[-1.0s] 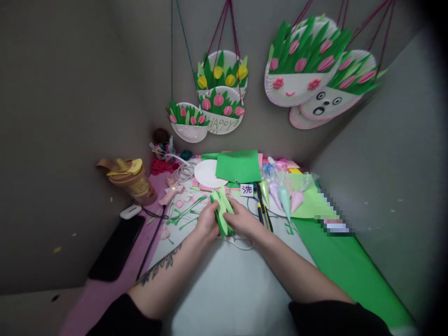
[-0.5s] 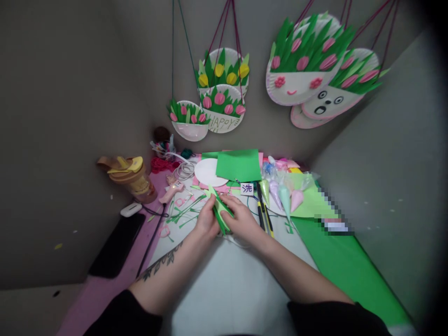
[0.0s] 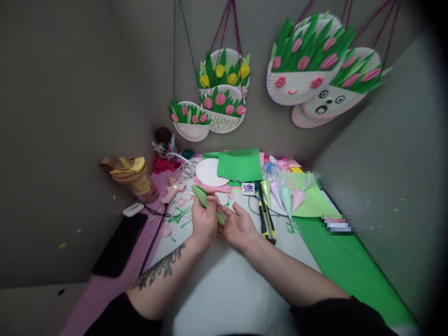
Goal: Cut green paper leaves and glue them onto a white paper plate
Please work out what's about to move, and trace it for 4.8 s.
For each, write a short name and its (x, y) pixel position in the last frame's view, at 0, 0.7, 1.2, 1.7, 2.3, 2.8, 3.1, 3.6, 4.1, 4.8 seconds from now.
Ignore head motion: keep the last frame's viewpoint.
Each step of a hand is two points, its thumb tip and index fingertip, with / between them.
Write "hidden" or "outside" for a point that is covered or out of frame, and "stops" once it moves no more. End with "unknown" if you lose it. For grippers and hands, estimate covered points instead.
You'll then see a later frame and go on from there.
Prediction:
stack of green paper leaves: (209, 204) (178, 183) (138, 184) (192, 202) (224, 213) (192, 199) (177, 194) (173, 195) (177, 190) (240, 264)
white scissors: (237, 238) (237, 238) (247, 242) (317, 206) (295, 172) (295, 177) stops
white paper plate: (212, 172) (212, 172) (212, 172) (212, 172) (212, 172) (208, 172) (206, 171) (228, 145) (240, 267) outside
left hand: (213, 194)/(212, 193) (191, 172)/(193, 175) (176, 173)/(178, 175) unknown
right hand: (233, 197)/(222, 205) (246, 220)/(240, 217) (261, 240)/(257, 234) (314, 216)/(317, 216) (287, 180)/(281, 178) (218, 190)/(212, 183) (202, 188)/(202, 172) (233, 138)/(232, 136) (240, 296)/(224, 256) outside/(332, 321)

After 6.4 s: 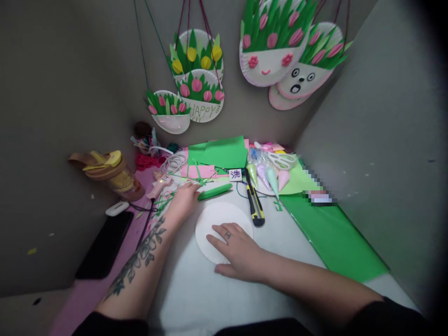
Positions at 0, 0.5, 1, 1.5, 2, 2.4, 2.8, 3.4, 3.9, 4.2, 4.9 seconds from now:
pink hot glue gun: (158, 187) (158, 187) (149, 179) (231, 202) (268, 201) (269, 201) (275, 208) (270, 211) (268, 210) (271, 210) (259, 219)
green paper leaf: hidden hidden hidden hidden hidden hidden hidden hidden hidden (199, 172) (198, 200)
left hand: (198, 192)/(202, 189) (156, 199)/(148, 196) (146, 192)/(141, 191) (217, 226)/(213, 216) (202, 237)/(200, 214) (207, 233)/(206, 215) (210, 200)/(210, 200) (208, 200)/(209, 200) (202, 194)/(205, 195) (196, 186)/(198, 188) (207, 201)/(202, 211)
right hand: (215, 272)/(207, 238) (215, 274)/(207, 244) (216, 272)/(207, 250) (229, 235)/(216, 213) (255, 209)/(252, 212) (253, 209)/(249, 208) (253, 214)/(249, 214) (248, 218)/(246, 221) (245, 220)/(244, 223) (249, 220)/(246, 218) (246, 233)/(239, 226)

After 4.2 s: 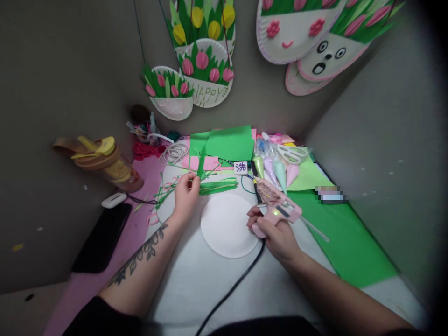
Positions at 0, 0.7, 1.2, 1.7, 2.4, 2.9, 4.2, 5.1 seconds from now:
pink hot glue gun: (278, 207) (266, 218) (260, 227) (257, 230) (254, 234) (254, 238) (265, 240) (260, 224)
green paper leaf: (202, 164) (201, 196) (206, 202) (212, 209) (213, 209) (211, 207) (202, 194) (221, 229)
left hand: (198, 179)/(200, 181) (210, 197)/(205, 207) (215, 204)/(211, 207) (220, 208)/(216, 215) (221, 208)/(217, 216) (219, 207)/(215, 213) (206, 199)/(202, 203) (222, 218)/(215, 221)
right hand: (255, 218)/(251, 215) (254, 234)/(244, 224) (245, 241)/(239, 236) unknown

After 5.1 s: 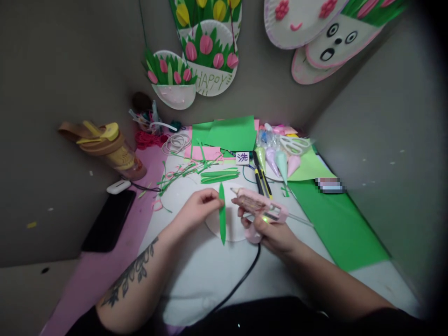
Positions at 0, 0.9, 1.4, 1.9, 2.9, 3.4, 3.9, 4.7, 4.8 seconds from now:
pink hot glue gun: (260, 208) (261, 204) (259, 204) (259, 205) (259, 204) (259, 204) (258, 205) (253, 214) (252, 213)
green paper leaf: (223, 213) (201, 193) (211, 197) (215, 201) (217, 198) (216, 198) (217, 201) (213, 199) (213, 198)
left hand: (224, 202)/(217, 206) (201, 189)/(196, 192) (213, 197)/(207, 201) (215, 206)/(208, 213) (211, 195)/(216, 188) (209, 194)/(215, 194) (215, 194)/(219, 193) (210, 189)/(216, 192) (210, 189)/(215, 189)
right hand: (252, 219)/(241, 198) (252, 211)/(243, 202) (250, 211)/(243, 202) (251, 211)/(243, 202) (249, 212)/(242, 200) (248, 213)/(243, 202) (248, 213)/(242, 202) (246, 225)/(233, 203) (247, 224)/(233, 203)

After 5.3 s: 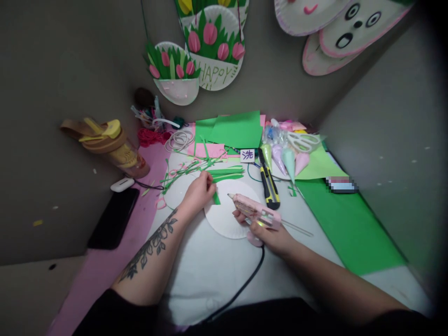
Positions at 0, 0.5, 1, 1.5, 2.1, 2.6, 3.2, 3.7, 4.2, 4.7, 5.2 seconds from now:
pink hot glue gun: (258, 213) (264, 210) (266, 207) (269, 207) (266, 205) (276, 202) (278, 198) (280, 200) (259, 212) (256, 214) (261, 209)
green paper leaf: hidden hidden hidden hidden hidden hidden hidden (212, 157) (222, 196) (222, 196) (197, 185)
left hand: (213, 186)/(213, 181) (220, 206)/(214, 207) (221, 220)/(217, 219) (217, 203)/(222, 203) (216, 208)/(221, 207) (207, 196)/(205, 199) (218, 179)/(219, 179) (215, 168)/(211, 168) (232, 199)/(225, 204) (226, 197)/(219, 200) (194, 182)/(189, 189)
right hand: (250, 224)/(238, 203) (256, 222)/(242, 207) (256, 216)/(244, 211) (258, 214)/(249, 206) (256, 214)/(246, 205) (265, 208)/(255, 203) (266, 203)/(258, 200) (267, 205)/(259, 200) (249, 221)/(240, 202) (245, 226)/(234, 209) (250, 218)/(243, 201)

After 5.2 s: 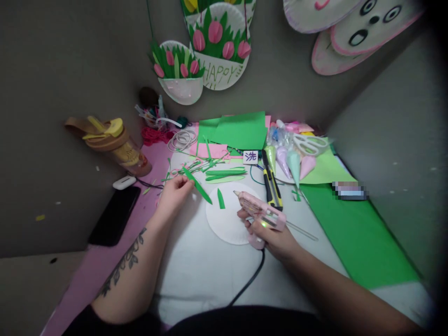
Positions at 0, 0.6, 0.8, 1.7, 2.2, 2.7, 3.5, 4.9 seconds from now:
pink hot glue gun: (262, 213) (264, 212) (263, 212) (263, 211) (263, 211) (263, 211) (238, 198) (240, 192)
green paper leaf: (197, 186) (208, 201) (210, 203) stops
left hand: (195, 183)/(189, 189) (204, 200)/(202, 205) (206, 189)/(204, 185) (211, 197)/(212, 199) (207, 193)/(209, 198) (211, 197)/(208, 200) (203, 208)/(206, 207) (206, 206)/(208, 200)
right hand: (250, 222)/(244, 204) (251, 222)/(245, 202) (250, 221)/(244, 201) (249, 221)/(244, 201) (249, 221)/(244, 203) (249, 221)/(243, 203) (228, 208)/(234, 211) (230, 201)/(235, 204)

